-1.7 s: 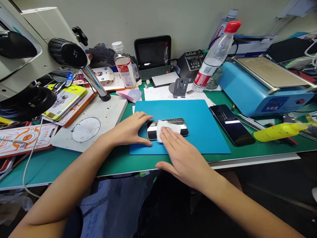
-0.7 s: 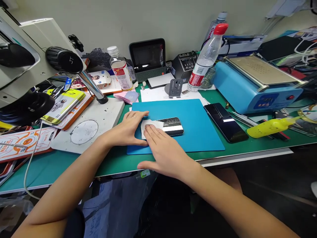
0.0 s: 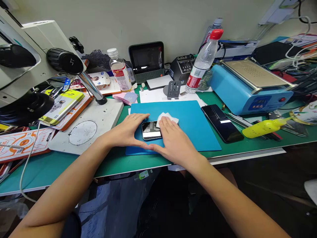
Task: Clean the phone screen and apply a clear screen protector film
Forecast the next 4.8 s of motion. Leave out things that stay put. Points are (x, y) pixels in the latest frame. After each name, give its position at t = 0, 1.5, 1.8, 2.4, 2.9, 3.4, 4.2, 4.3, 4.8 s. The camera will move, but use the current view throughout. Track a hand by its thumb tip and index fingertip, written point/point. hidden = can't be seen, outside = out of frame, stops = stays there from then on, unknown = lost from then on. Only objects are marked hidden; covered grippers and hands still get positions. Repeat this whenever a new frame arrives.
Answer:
white-edged smartphone: (157, 130) (162, 129) (162, 129) (158, 129) (159, 118) (164, 102) (166, 107) stops
white cleaning wipe: (167, 120) (184, 135) (184, 134) (200, 117) (200, 117) (200, 117) (200, 117) (200, 117) hidden
left hand: (149, 147)/(151, 115) (152, 143)/(153, 119) (150, 138)/(153, 120) (147, 137)/(150, 120) (152, 123)/(146, 102) (172, 114)/(167, 84) (172, 125)/(163, 92) (172, 125)/(163, 93) (173, 124)/(166, 92)
right hand: (146, 145)/(159, 119) (189, 147)/(184, 133) (186, 136)/(185, 137) (160, 138)/(158, 117) (158, 128)/(153, 107) (175, 105)/(165, 88) (169, 115)/(158, 87) stops

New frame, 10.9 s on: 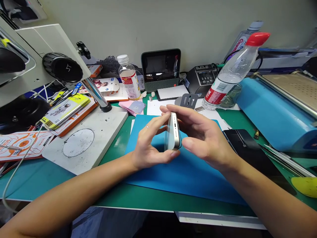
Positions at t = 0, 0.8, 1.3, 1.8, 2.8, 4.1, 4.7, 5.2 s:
white-edged smartphone: (172, 132) (172, 132) (172, 132) (172, 131) (169, 130) (169, 133) (168, 135) (165, 135)
left hand: (179, 156)/(172, 113) (181, 156)/(173, 113) (180, 156)/(173, 112) (179, 155)/(172, 112) (178, 152)/(167, 111) (177, 150)/(167, 109) (179, 155)/(165, 112) (177, 154)/(163, 115)
right hand: (177, 141)/(167, 107) (180, 142)/(182, 129) (179, 142)/(182, 131) (178, 146)/(184, 129) (176, 143)/(182, 110) (177, 146)/(178, 110) (174, 151)/(187, 126) (174, 149)/(188, 129)

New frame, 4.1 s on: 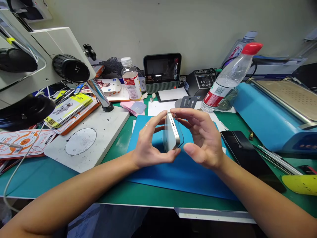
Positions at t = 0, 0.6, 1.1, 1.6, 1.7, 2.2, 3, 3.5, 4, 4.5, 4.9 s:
white-edged smartphone: (171, 132) (171, 134) (169, 134) (171, 134) (167, 138) (171, 149) (175, 154) (168, 154) stops
white cleaning wipe: (224, 151) (224, 151) (224, 151) (224, 151) (224, 151) (224, 151) (224, 151) (215, 155) (206, 153) (182, 162) (183, 161)
clear screen protector: (180, 133) (177, 135) (176, 134) (218, 114) (226, 106) (198, 115) (176, 130) stops
left hand: (179, 148)/(170, 110) (181, 154)/(168, 112) (179, 152)/(166, 116) (184, 154)/(172, 119) (180, 158)/(170, 125) (163, 161)/(158, 135) (165, 167)/(159, 145) (154, 166)/(151, 146) (151, 165)/(154, 142) (148, 166)/(152, 142) (148, 165)/(151, 143)
right hand: (179, 145)/(181, 111) (176, 149)/(189, 126) (176, 148)/(189, 129) (221, 114)/(241, 91) (225, 109)/(248, 80) (202, 109)/(203, 89) (192, 131)/(189, 106) (204, 154)/(203, 147) (205, 148)/(198, 141) (161, 186)/(172, 153) (160, 179)/(174, 149)

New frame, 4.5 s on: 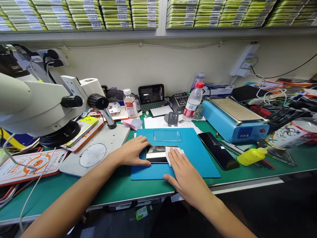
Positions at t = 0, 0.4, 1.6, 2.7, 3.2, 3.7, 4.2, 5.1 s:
white cleaning wipe: (173, 153) (174, 153) (152, 152) (154, 153) (156, 153) (154, 151) (155, 151) (151, 151)
left hand: (150, 165)/(151, 147) (151, 164)/(150, 148) (150, 169)/(151, 145) (145, 145)/(150, 145) (144, 144)/(150, 142) (144, 144)/(151, 142) (143, 142)/(150, 142) (142, 141)/(150, 140)
right hand: (162, 177)/(167, 154) (161, 173)/(168, 151) (138, 184)/(145, 153) (140, 178)/(146, 151) (139, 174)/(146, 150) (136, 173)/(144, 149) (136, 170)/(145, 147) (131, 167)/(142, 146)

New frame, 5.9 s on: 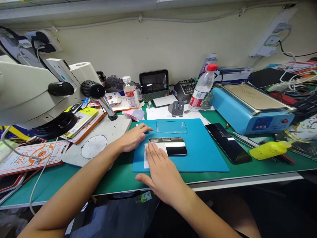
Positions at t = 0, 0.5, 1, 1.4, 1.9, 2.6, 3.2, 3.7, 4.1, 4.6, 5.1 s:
white cleaning wipe: (155, 152) (167, 144) (180, 154) (156, 144) (174, 144) (176, 145) (155, 144) (176, 148) (168, 144) (161, 154) (181, 153)
left hand: (144, 133)/(153, 131) (143, 134)/(153, 132) (144, 135)/(153, 131) (144, 136)/(153, 131) (142, 134)/(152, 127) (143, 135)/(145, 135) (143, 137)/(146, 137) (151, 160)/(150, 140) (150, 156)/(155, 131) (146, 157)/(153, 131) (149, 159)/(155, 135)
right hand: (134, 172)/(145, 146) (152, 161)/(159, 139) (162, 177)/(171, 147) (131, 164)/(147, 139) (157, 161)/(166, 139) (158, 160)/(168, 139) (131, 169)/(144, 139) (160, 168)/(166, 142) (149, 161)/(158, 138) (144, 182)/(150, 150) (166, 172)/(171, 146)

